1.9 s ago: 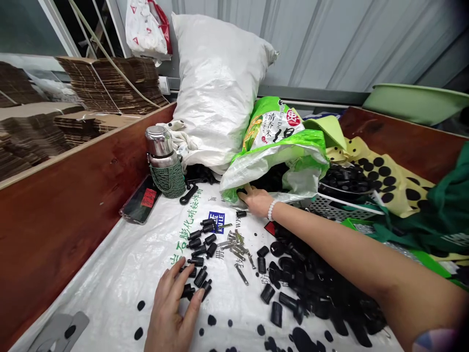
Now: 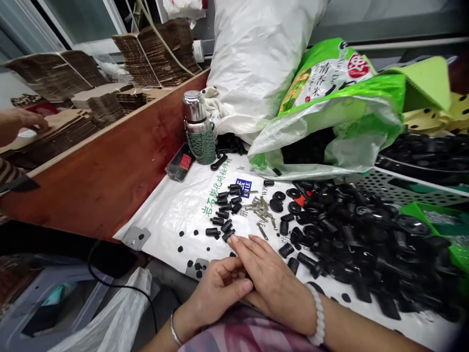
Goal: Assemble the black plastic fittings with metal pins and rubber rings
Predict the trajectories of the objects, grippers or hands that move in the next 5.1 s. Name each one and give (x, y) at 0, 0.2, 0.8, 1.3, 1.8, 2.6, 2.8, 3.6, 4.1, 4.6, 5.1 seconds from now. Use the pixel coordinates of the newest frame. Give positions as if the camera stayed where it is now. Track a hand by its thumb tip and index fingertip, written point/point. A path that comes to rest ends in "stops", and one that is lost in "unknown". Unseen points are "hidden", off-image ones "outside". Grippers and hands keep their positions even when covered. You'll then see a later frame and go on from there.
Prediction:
black plastic disc: hidden (220, 263) (218, 290) (254, 258) (256, 259) (259, 261) (259, 261) (260, 253) (272, 259) (268, 255) (272, 257)
metal pin: hidden hidden hidden hidden (253, 249) (268, 280) (269, 283) (285, 245) (286, 256) (287, 256) (282, 256)
left hand: (253, 282)/(260, 268) (216, 263)/(225, 250) (215, 284)/(226, 269) (253, 268)/(252, 244) (263, 257)/(267, 265) (264, 286)/(261, 300) (268, 293)/(266, 303) (264, 258)/(257, 241) (262, 253)/(273, 251) (262, 253)/(264, 249) (273, 265)/(267, 239)
right hand: (236, 286)/(233, 239) (234, 274)/(227, 235) (278, 241)/(274, 234) (270, 235)/(268, 242) (266, 260)/(262, 263) (281, 282)/(268, 282) (281, 288)/(274, 292) (300, 250)/(293, 250) (299, 260)/(293, 260) (302, 265)/(297, 265) (291, 260)/(289, 265)

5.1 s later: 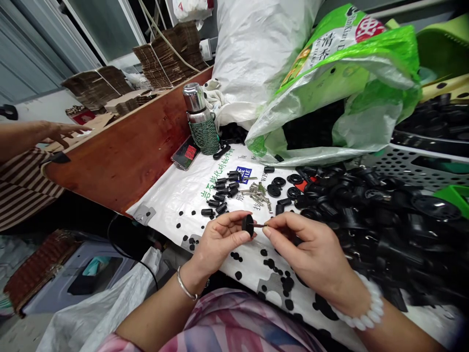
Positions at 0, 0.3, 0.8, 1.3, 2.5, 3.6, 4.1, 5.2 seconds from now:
black plastic disc: (248, 225) (255, 230) (252, 235) (253, 237) (249, 236) (254, 235) (262, 221) (252, 237)
metal pin: (259, 226) (258, 232) hidden hidden hidden hidden (253, 217) hidden
black plastic cylinder fitting: hidden hidden hidden hidden hidden hidden (221, 214) (241, 232)
left hand: (251, 235)/(250, 213) (255, 237)/(259, 223) (248, 238)/(257, 241) (248, 238)/(258, 242) (249, 237)/(253, 245) (247, 234)/(255, 238) (220, 221)/(224, 209) (242, 238)/(250, 229)
right hand: (267, 229)/(266, 234) (264, 233)/(260, 238) (259, 239)/(255, 228) (255, 246)/(248, 225) (258, 235)/(251, 237) (260, 237)/(253, 232) (271, 221)/(265, 218) (261, 237)/(253, 233)

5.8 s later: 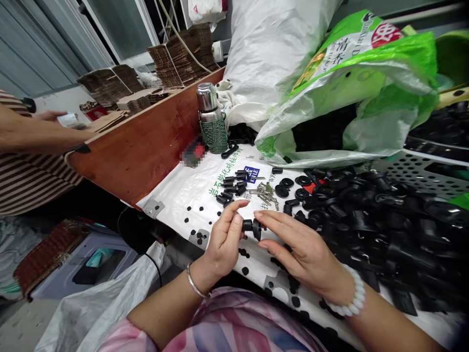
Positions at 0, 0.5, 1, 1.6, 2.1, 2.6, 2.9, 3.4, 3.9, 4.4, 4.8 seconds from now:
black plastic disc: (257, 229) (250, 239) (258, 260) (270, 263) (267, 267) (275, 268) (281, 250) (292, 252) (284, 247) (272, 231) (269, 230)
black plastic cylinder fitting: (247, 225) (241, 238) (248, 260) (260, 260) (257, 266) (265, 268) (270, 259) (285, 262) (284, 249) (282, 239) (278, 238)
left hand: (239, 216)/(247, 203) (234, 236)/(241, 210) (242, 256)/(254, 228) (255, 250)/(273, 228) (251, 259)/(267, 231) (262, 263)/(276, 235) (267, 243)/(281, 227) (282, 254)/(286, 230) (276, 265)/(305, 253) (271, 240)/(275, 224) (270, 238)/(274, 224)
right hand: (265, 241)/(254, 217) (256, 250)/(247, 224) (267, 273)/(253, 243) (281, 280)/(268, 247) (270, 267)/(261, 249) (279, 286)/(268, 253) (290, 274)/(291, 232) (288, 265)/(284, 246) (290, 265)/(284, 244) (284, 247)/(281, 235) (278, 246)/(276, 237)

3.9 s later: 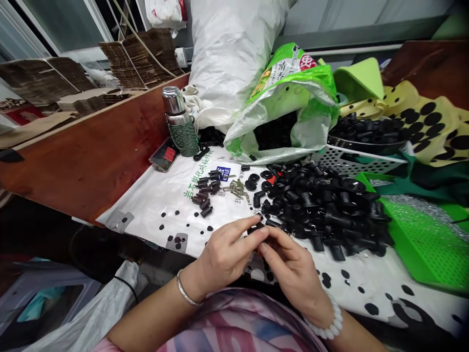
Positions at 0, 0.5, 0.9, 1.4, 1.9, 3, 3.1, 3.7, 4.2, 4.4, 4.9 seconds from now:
black plastic disc: (256, 230) (246, 220) (243, 219) (245, 220) hidden hidden hidden hidden hidden hidden hidden
black plastic cylinder fitting: (256, 232) (254, 225) (251, 224) (254, 226) hidden hidden hidden hidden hidden hidden hidden
black plastic disc: hidden hidden hidden hidden hidden (265, 175) (251, 183) (217, 214) (219, 222) (220, 226) (225, 227)
metal pin: hidden hidden hidden hidden hidden hidden hidden (224, 187) (235, 188) (244, 207) (236, 224)
left hand: (251, 246)/(271, 229) (245, 228)/(247, 213) (244, 226)/(247, 213) (245, 229)/(246, 214) (246, 233)/(244, 213) (242, 217)/(241, 207) (233, 204)/(233, 195) (215, 214)/(217, 203) (223, 237)/(232, 221) (220, 231)/(216, 210) (229, 233)/(227, 217)
right hand: (262, 244)/(256, 228) (256, 230)/(253, 221) (251, 230)/(249, 225) (254, 226)/(250, 227) (300, 196)/(302, 188) (258, 178)/(259, 171) (252, 187)/(247, 180) (224, 195)/(225, 188) (242, 189)/(236, 187) (246, 203)/(240, 202) (243, 222)/(240, 220)

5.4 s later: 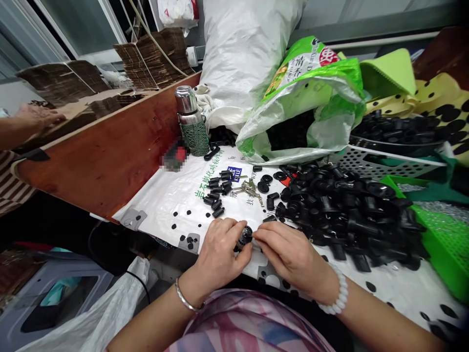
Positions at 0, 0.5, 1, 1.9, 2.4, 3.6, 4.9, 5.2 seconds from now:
black plastic disc: (245, 236) (252, 245) (254, 242) (250, 245) (256, 236) (277, 255) (269, 254) (268, 250)
metal pin: (251, 238) hidden hidden hidden (245, 232) (264, 248) hidden hidden
left hand: (249, 242)/(249, 224) (264, 254)/(256, 233) (260, 255)/(257, 231) (241, 243)/(250, 244) (235, 230)/(238, 217) (253, 244)/(263, 242) (262, 243)/(267, 240) (262, 236)/(259, 237)
right hand: (263, 241)/(250, 239) (260, 241)/(256, 249) (260, 238)/(258, 244) (257, 254)/(249, 240) (264, 239)/(259, 235) (290, 259)/(280, 252) (285, 259)/(274, 255) (277, 262)/(266, 234)

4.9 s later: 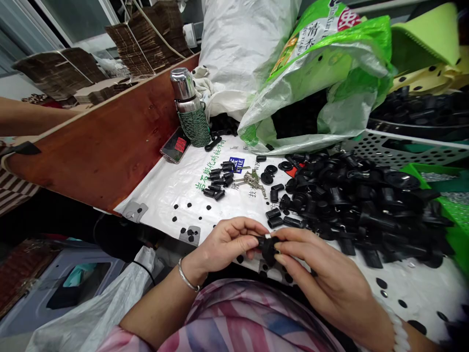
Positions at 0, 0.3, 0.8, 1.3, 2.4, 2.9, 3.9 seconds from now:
black plastic disc: (270, 250) (269, 246) (264, 241) (259, 237) (262, 252) (263, 257) (347, 189)
black plastic cylinder fitting: (262, 242) (261, 240) (257, 239) (251, 237) (254, 249) (256, 254) (331, 182)
left hand: (263, 239)/(268, 235) (263, 231)/(260, 232) (253, 233)/(254, 235) (243, 227)/(252, 208) (247, 234)/(263, 216) (253, 253)/(269, 229) (258, 197)/(260, 191)
right hand: (287, 256)/(275, 252) (278, 259)/(267, 230) (272, 256)/(264, 228) (261, 251)/(253, 221) (266, 235)/(277, 299) (259, 236)/(263, 283) (331, 196)/(349, 183)

